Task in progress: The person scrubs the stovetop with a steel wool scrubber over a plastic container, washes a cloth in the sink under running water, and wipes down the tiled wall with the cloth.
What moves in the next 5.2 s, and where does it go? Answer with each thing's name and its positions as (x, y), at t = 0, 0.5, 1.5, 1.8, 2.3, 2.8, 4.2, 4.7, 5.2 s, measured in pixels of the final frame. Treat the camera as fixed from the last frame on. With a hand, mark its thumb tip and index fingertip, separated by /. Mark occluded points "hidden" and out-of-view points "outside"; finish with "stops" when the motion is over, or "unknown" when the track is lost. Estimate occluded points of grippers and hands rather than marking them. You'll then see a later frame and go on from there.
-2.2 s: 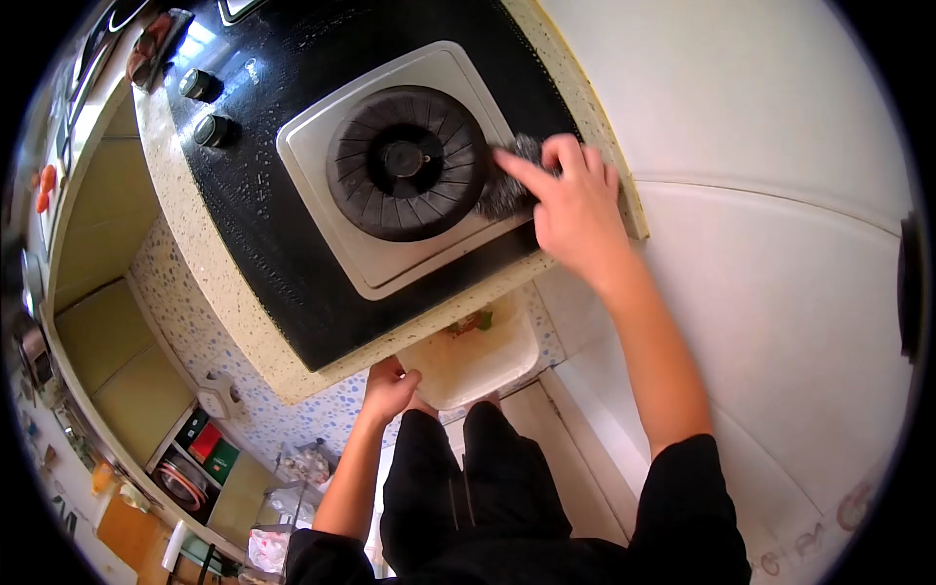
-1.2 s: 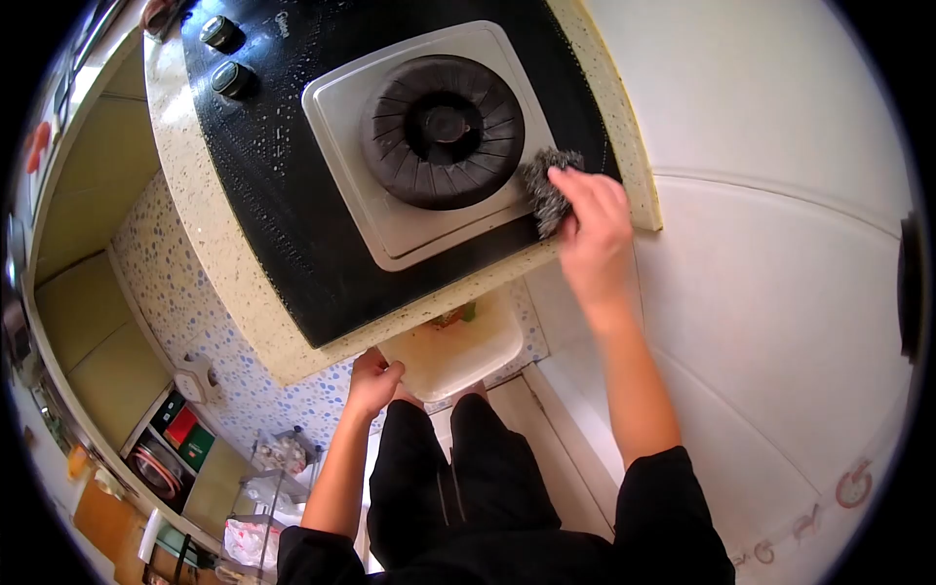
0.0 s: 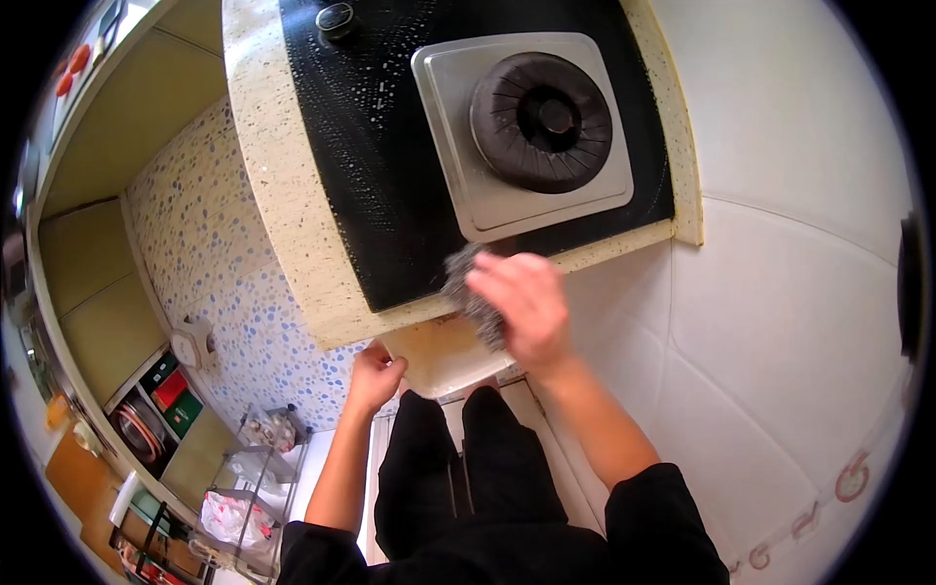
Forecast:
steel wool scrubber: (474, 292) (488, 303) (432, 51) (520, 37) (605, 39) (638, 166) (648, 188) (668, 201) (644, 234)
white plastic container: (442, 355) (451, 351) (467, 349) (468, 350) (489, 342) (527, 332) (514, 332) (510, 334) (497, 339)
left hand: (399, 360)/(404, 351) (396, 361)/(401, 354) (411, 359)/(411, 354) (406, 361)/(413, 348) (429, 357)/(436, 347) (472, 346)/(476, 339) (458, 345)/(464, 332) (453, 347)/(459, 337) (441, 347)/(446, 337)
right hand: (493, 299)/(477, 273) (506, 297)/(489, 276) (474, 46)/(431, 35) (549, 40)/(511, 22) (608, 51)/(597, 30) (647, 183)/(638, 146) (647, 195)/(646, 167) (664, 220)/(663, 181) (636, 246)/(642, 216)

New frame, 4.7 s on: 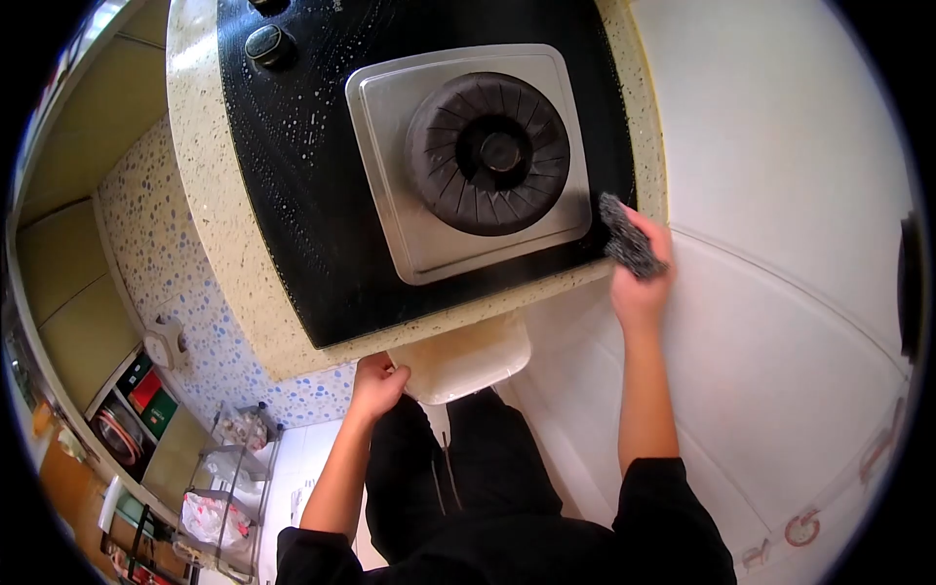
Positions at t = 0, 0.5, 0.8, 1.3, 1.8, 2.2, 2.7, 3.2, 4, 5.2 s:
steel wool scrubber: (629, 238) (598, 272) (405, 344) (420, 329) (474, 187) (337, 153) (413, 385) (359, 314) (424, 350) (229, 244)
white plastic container: (461, 357) (448, 362) (405, 381) (410, 377) (415, 374) (414, 373) (411, 378) (412, 379) (393, 382) (341, 383)
left hand: (403, 369)/(410, 358) (391, 369)/(397, 358) (383, 375)/(390, 363) (366, 377)/(372, 366) (358, 379)/(364, 370) (355, 383)/(361, 363) (360, 380)/(363, 372) (356, 382)/(364, 372) (346, 387)/(352, 378) (302, 404)/(310, 392)
right hand: (623, 257)/(625, 217) (590, 282)/(598, 253) (428, 354)/(419, 330) (421, 337)/(420, 315) (478, 208)/(451, 154) (375, 149)/(339, 138) (418, 391)/(382, 358) (390, 316)/(360, 301) (426, 352)/(420, 332) (247, 239)/(230, 235)

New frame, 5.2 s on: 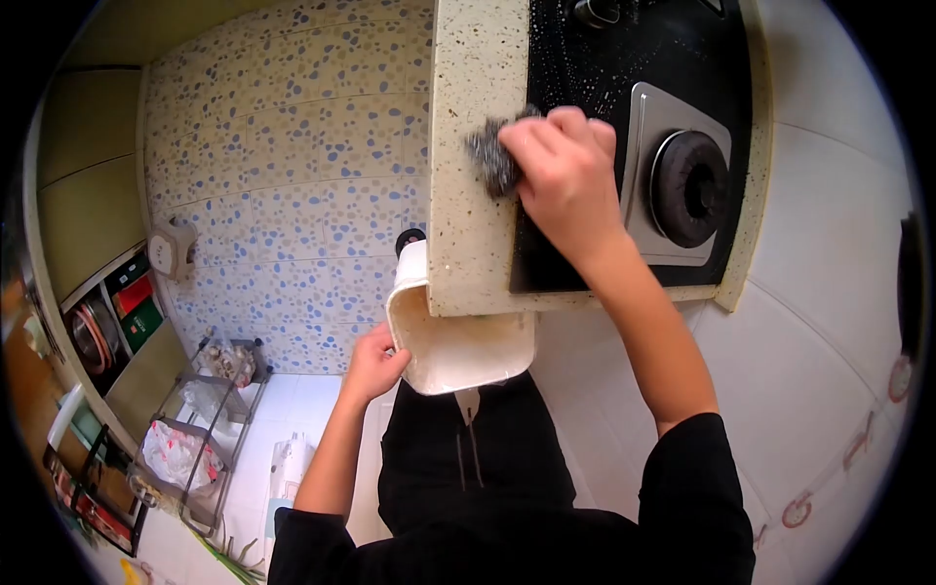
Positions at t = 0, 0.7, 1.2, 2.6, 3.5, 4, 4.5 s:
steel wool scrubber: (499, 152) (639, 239) (575, 275) (697, 100) (653, 102) (721, 158) (713, 266)
white plastic container: (459, 336) (491, 349) (502, 352) (543, 345) (557, 343) stops
left hand: (405, 351)/(415, 340) (436, 346)/(444, 336) (446, 345)/(449, 339) (491, 337)/(487, 333) (508, 336)/(502, 332) (509, 337)/(506, 329) (515, 335)/(515, 323)
right hand: (527, 158)/(511, 144) (639, 244)/(646, 210) (596, 278)/(586, 255) (703, 106)/(693, 92) (678, 96)/(653, 82) (723, 160)/(719, 153) (714, 271)/(719, 253)

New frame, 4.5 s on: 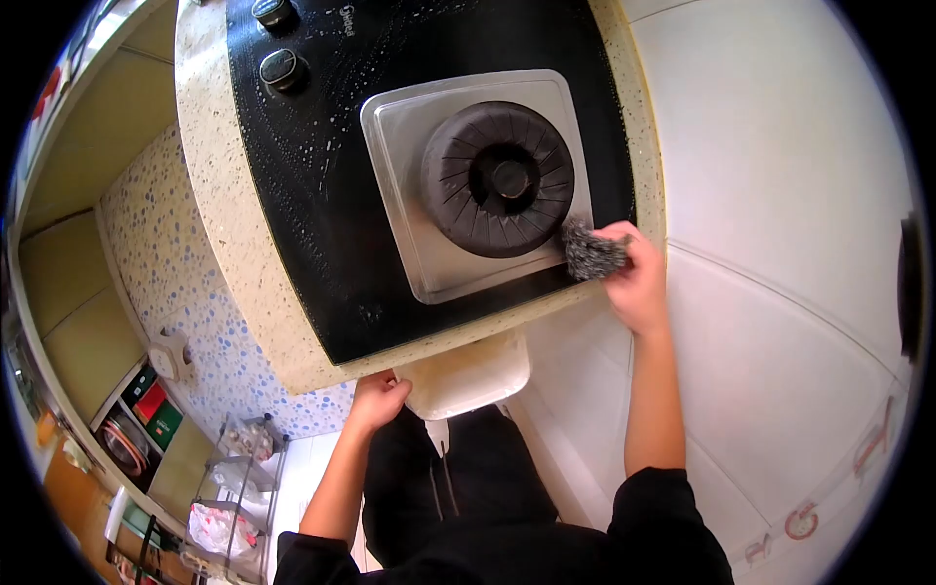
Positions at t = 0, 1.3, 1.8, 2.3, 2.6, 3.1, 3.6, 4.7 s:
steel wool scrubber: (594, 253) (380, 358) (441, 316) (390, 306) (324, 383) (313, 411) (311, 407) (304, 379)
white plastic container: (462, 374) (396, 402) (409, 394) (391, 398) (353, 408) (336, 401) (325, 404) (268, 353)
left hand: (405, 383)/(409, 369) (373, 395)/(378, 388) (354, 401)/(359, 396) (341, 408)/(348, 396) (330, 411)/(339, 398) (326, 414)/(332, 400) (319, 426)/(325, 416) (229, 382)/(235, 379)
right hand: (600, 257)/(594, 234) (416, 362)/(385, 343) (465, 324)/(442, 300) (413, 307)/(386, 285) (352, 383)/(321, 369) (334, 403)/(306, 392) (341, 404)/(315, 392) (325, 391)/(307, 372)

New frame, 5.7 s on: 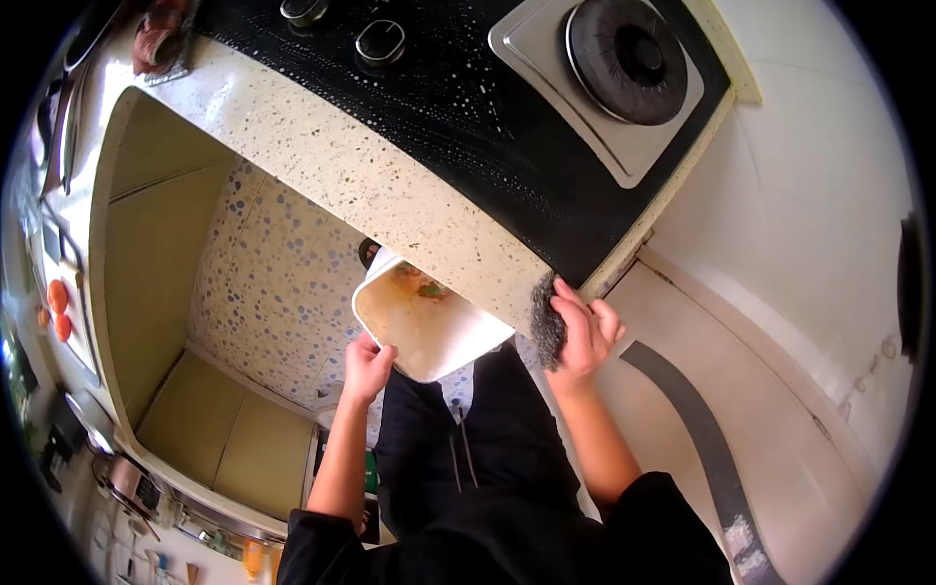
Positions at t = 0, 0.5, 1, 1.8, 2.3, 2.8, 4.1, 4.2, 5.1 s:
steel wool scrubber: (546, 317) (512, 297) (525, 300) (503, 288) (534, 308) (498, 286) (218, 210) (210, 233) (264, 277)
white plastic container: (424, 319) (405, 314) (412, 318) (409, 320) (409, 318) (404, 313) (314, 291) (306, 294) (252, 251)
left hand: (391, 347)/(397, 344) (368, 345)/(374, 339) (377, 346)/(383, 340) (377, 347)/(384, 341) (373, 344)/(379, 338) (370, 346)/(378, 339) (300, 351)/(306, 341) (294, 353)/(300, 344) (276, 275)/(281, 271)
right hand: (542, 313)/(558, 299) (512, 284)/(528, 274) (536, 291)/(540, 278) (521, 275)/(521, 266) (545, 295)/(549, 285) (519, 276)/(513, 266) (214, 249)/(213, 193) (208, 269)/(206, 216) (262, 299)/(262, 272)

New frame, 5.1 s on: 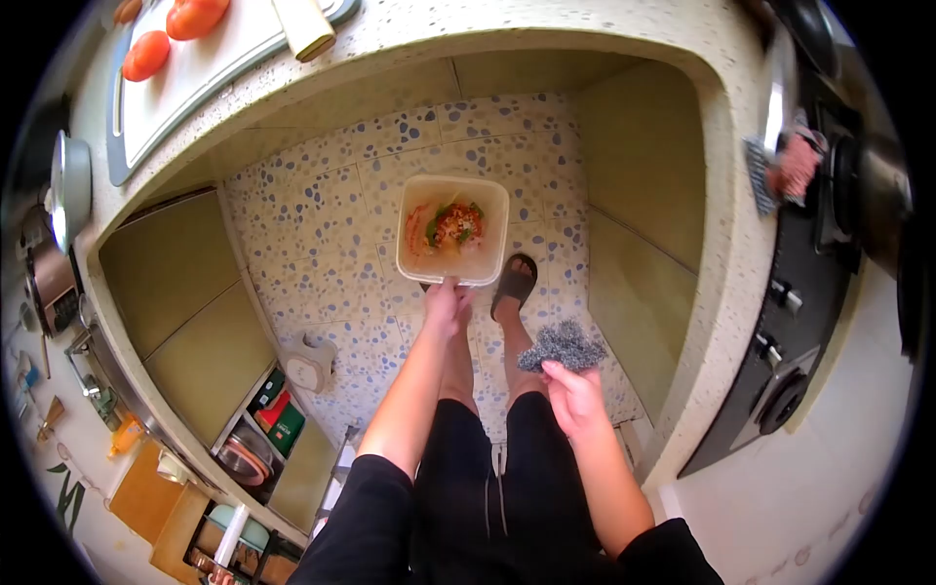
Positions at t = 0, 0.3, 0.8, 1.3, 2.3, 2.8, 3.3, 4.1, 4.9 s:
steel wool scrubber: (562, 348) (532, 327) (531, 324) (499, 338) (394, 421) (377, 433) (221, 430) (93, 370) (91, 190)
white plastic container: (452, 230) (445, 208) (446, 220) stops
blue checked cloth: (762, 178) (762, 178) (762, 178) (762, 178) (770, 160) (807, 136) (726, 274) (48, 207) (66, 129)
pink and gray rag: (794, 164) (794, 164) (794, 164) (794, 164) (789, 154) (789, 163) (752, 312) (58, 175) (79, 105)
left hand: (455, 273)/(456, 271) (451, 244)/(454, 246) (458, 258)/(462, 260) (455, 366)/(448, 336) (370, 474)/(355, 475) (363, 492)/(342, 491) (234, 476)/(224, 472) (104, 403)/(103, 399) (88, 215)/(97, 211)
right hand: (544, 364)/(552, 335) (513, 341)/(525, 314) (513, 337)/(526, 309) (477, 355)/(492, 321) (762, 171)/(824, 133) (778, 168)/(805, 148) (746, 320)/(774, 277) (47, 214)/(44, 181) (63, 132)/(69, 112)

